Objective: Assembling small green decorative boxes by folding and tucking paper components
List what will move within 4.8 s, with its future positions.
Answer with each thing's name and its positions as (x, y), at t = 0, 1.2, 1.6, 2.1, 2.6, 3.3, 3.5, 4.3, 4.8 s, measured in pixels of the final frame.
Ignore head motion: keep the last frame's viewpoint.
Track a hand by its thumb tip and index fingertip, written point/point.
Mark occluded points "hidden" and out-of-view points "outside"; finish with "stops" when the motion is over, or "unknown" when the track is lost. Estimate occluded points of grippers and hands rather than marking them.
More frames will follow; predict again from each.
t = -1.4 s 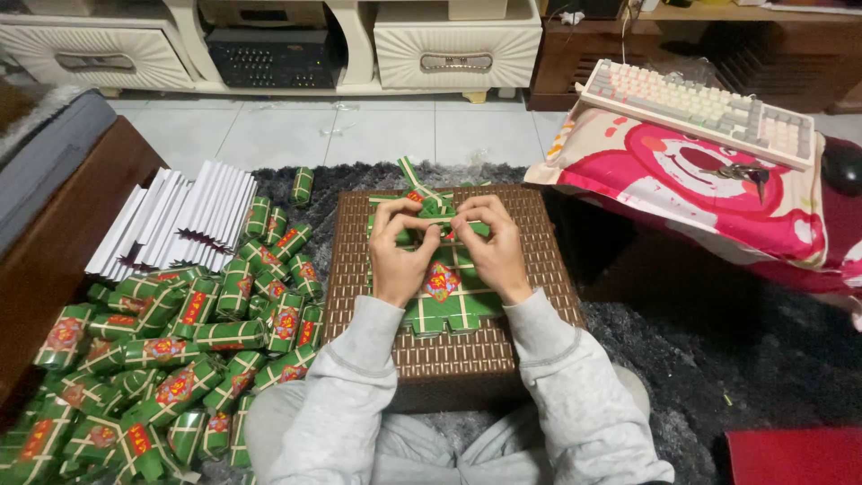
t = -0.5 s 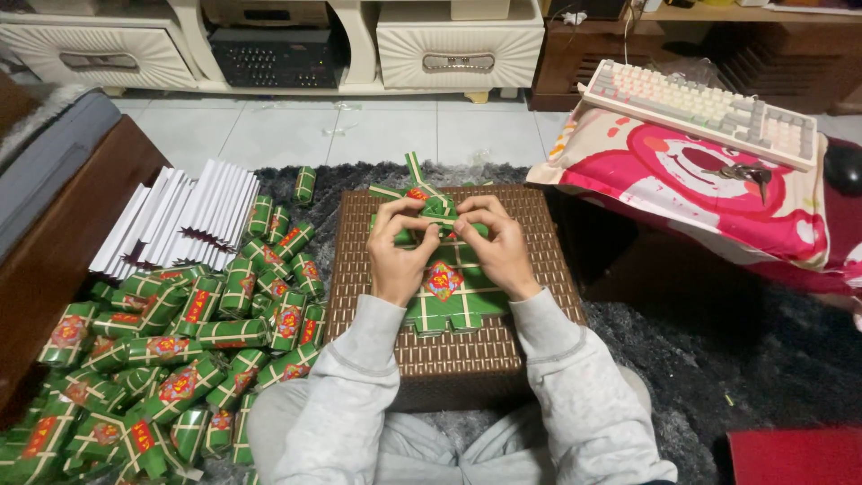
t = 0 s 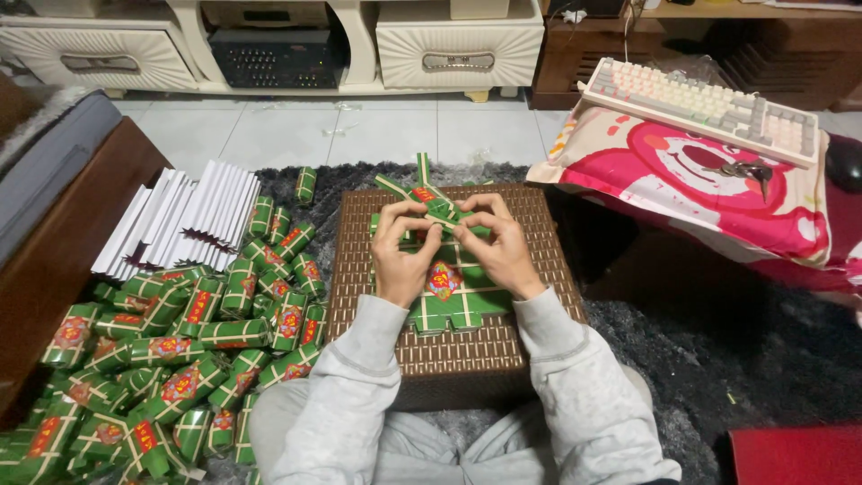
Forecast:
green folded paper box: (434, 207) (441, 206) (441, 208) (437, 209) (445, 215) (448, 221) (443, 222) (453, 215) (456, 206)
left hand: (438, 225)/(432, 225) (442, 226)/(438, 219) (452, 238)/(449, 219) (459, 240)/(455, 222) (451, 238)/(446, 218) (462, 250)/(440, 208) (458, 246)/(429, 211) (466, 255)/(449, 221) (463, 255)/(464, 235)
right hand: (457, 230)/(459, 232) (456, 231)/(461, 228) (464, 227)/(465, 225) (468, 227)/(471, 228) (465, 227)/(465, 227) (475, 220)/(461, 201) (464, 223)/(450, 202) (470, 208)/(455, 228) (470, 210)/(456, 218)

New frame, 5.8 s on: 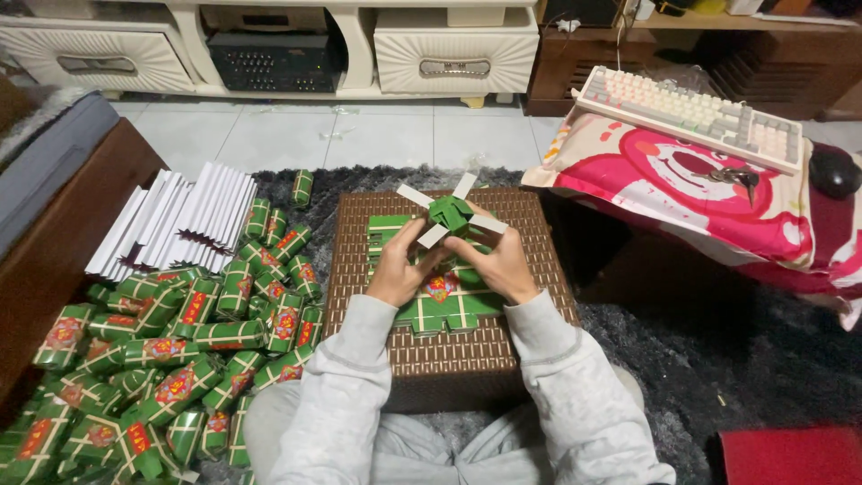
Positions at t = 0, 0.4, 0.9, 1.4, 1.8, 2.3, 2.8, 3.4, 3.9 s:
left hand: (449, 252)/(441, 227) (435, 251)/(434, 221) (452, 258)/(438, 218) (446, 259)/(433, 218) (442, 237)/(434, 209) (443, 228)/(430, 208) (448, 234)/(439, 208) (441, 227)/(435, 208) (447, 239)/(443, 205)
right hand: (447, 243)/(461, 201) (448, 241)/(462, 202) (445, 240)/(464, 203) (445, 239)/(466, 203) (444, 242)/(478, 208) (443, 242)/(473, 198) (445, 246)/(475, 202) (452, 239)/(455, 213) (457, 240)/(461, 212)

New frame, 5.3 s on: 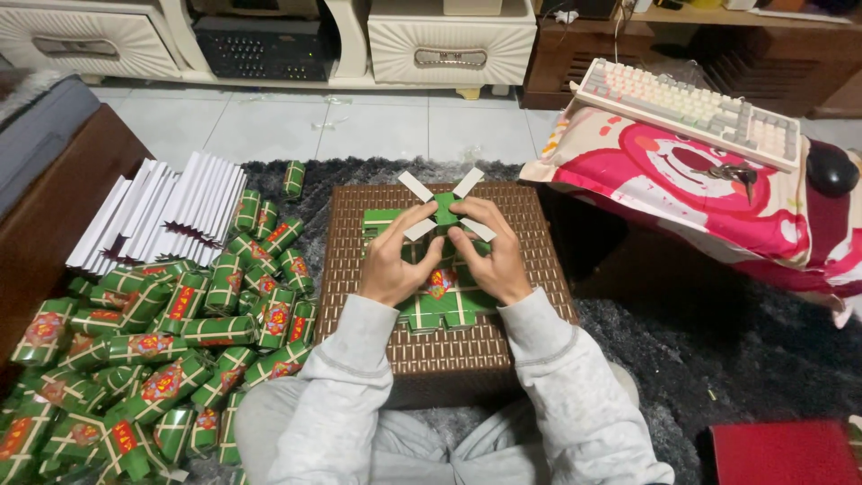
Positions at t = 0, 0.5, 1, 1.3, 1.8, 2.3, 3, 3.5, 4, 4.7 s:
green folded paper box: (443, 218) (442, 223) (449, 219) (450, 220) (453, 223) (441, 204) (438, 198) (437, 201) (439, 202) (430, 223)
left hand: (438, 240)/(439, 208) (420, 230)/(404, 199) (439, 224)/(428, 212) (449, 227)/(449, 220) (454, 238)/(455, 232) (448, 227)/(436, 209) (430, 226)/(434, 230) (432, 231)/(437, 238) (444, 235)/(439, 244) (447, 246)/(414, 191)
right hand: (453, 229)/(453, 205) (464, 221)/(457, 208) (470, 219)/(491, 171) (472, 218)/(466, 202) (470, 223)/(467, 206) (458, 221)/(462, 209) (449, 230)/(447, 222) (452, 232)/(446, 223) (457, 225)/(452, 220) (460, 233)/(465, 219)

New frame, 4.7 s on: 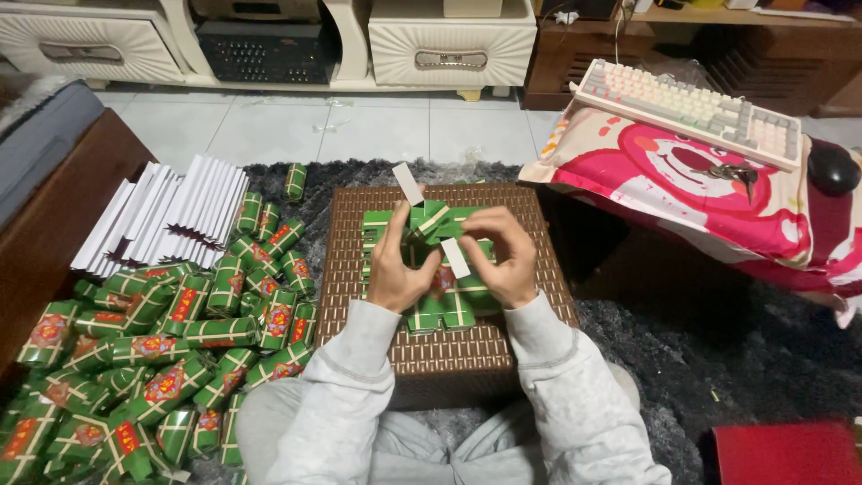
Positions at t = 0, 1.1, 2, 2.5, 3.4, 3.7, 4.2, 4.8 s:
green folded paper box: (430, 225) (428, 227) (450, 221) (449, 221) (435, 198) (434, 200) stops
left hand: (447, 247)/(414, 192) (442, 249)/(415, 204) (467, 255)/(435, 200) (440, 237)/(448, 214) (440, 224)/(430, 217) (438, 225)/(431, 227) (428, 227)/(431, 231) (433, 235)/(431, 240)
right hand: (460, 234)/(464, 220) (435, 253)/(440, 228) (466, 225)/(478, 207) (466, 224)/(476, 204) (444, 236)/(443, 224) (450, 230)/(447, 221) (451, 230)/(446, 223) (453, 233)/(451, 227)

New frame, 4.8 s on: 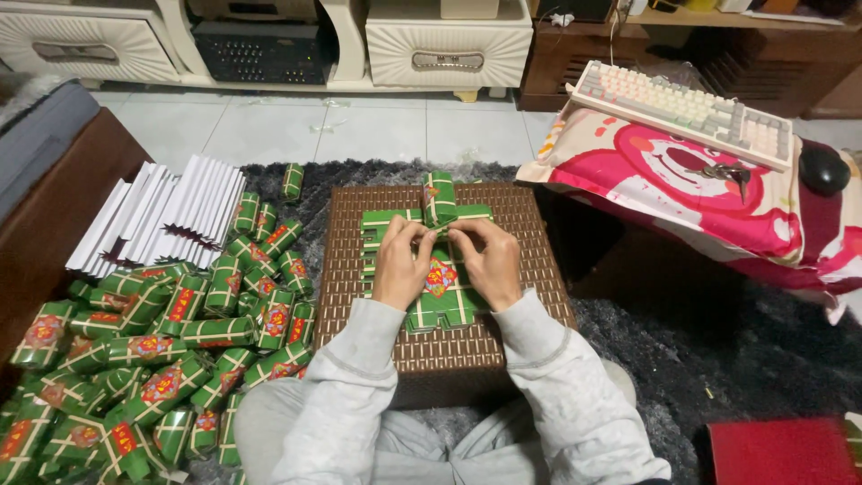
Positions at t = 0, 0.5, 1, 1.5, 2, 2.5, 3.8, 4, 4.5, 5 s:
green folded paper box: (439, 201) (441, 201) (440, 200) (441, 201) (445, 204) (441, 203) (448, 201) (447, 202) (418, 192) (446, 224)
left hand: (431, 234)/(430, 239) (436, 236)/(433, 243) (436, 237)/(436, 242) (444, 239)/(438, 244) (440, 239)/(442, 242) (443, 241)/(440, 245) (449, 242)/(445, 248) (452, 240)/(447, 245) (441, 236)/(394, 197) (448, 268)/(434, 215)
right hand: (452, 231)/(449, 226) (450, 234)/(446, 230) (450, 233)/(445, 230) (457, 228)/(455, 224) (453, 231)/(448, 226) (454, 230)/(448, 223) (458, 229)/(450, 223) (462, 224)/(456, 218) (467, 228)/(458, 232) (448, 240)/(456, 208)

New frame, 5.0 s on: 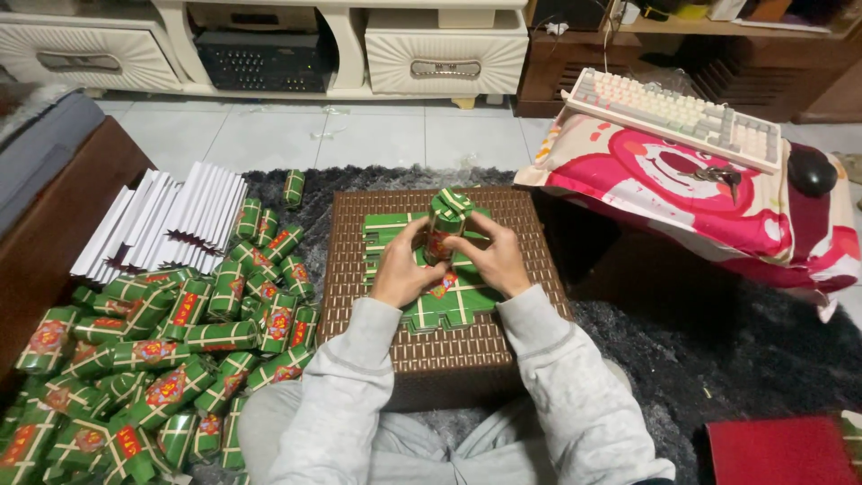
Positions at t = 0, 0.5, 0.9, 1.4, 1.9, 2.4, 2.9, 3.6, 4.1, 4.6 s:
green folded paper box: (444, 226) (262, 231) (53, 397) hidden hidden hidden hidden hidden hidden hidden
flat green die-cut box sheet: (434, 269) (434, 269) (434, 269) (434, 269) (437, 266) (438, 254) (482, 125) (420, 207) (418, 211) (424, 216)
left hand: (446, 269)/(433, 218) (319, 209)/(315, 193) (437, 250)/(417, 223) (441, 240)/(428, 218) (434, 235)/(418, 210) (401, 199)/(363, 175) (380, 198)/(377, 185) (428, 250)/(428, 245) (414, 236)/(427, 226) (414, 234)/(416, 231)
right hand: (446, 242)/(454, 211) (477, 217)/(485, 202) (458, 244)/(490, 210) (460, 246)/(491, 210) (459, 246)/(457, 209) (460, 198)/(458, 197) (517, 187)/(516, 184) (445, 245)/(440, 233) (451, 234)/(446, 229) (452, 227)/(456, 225)

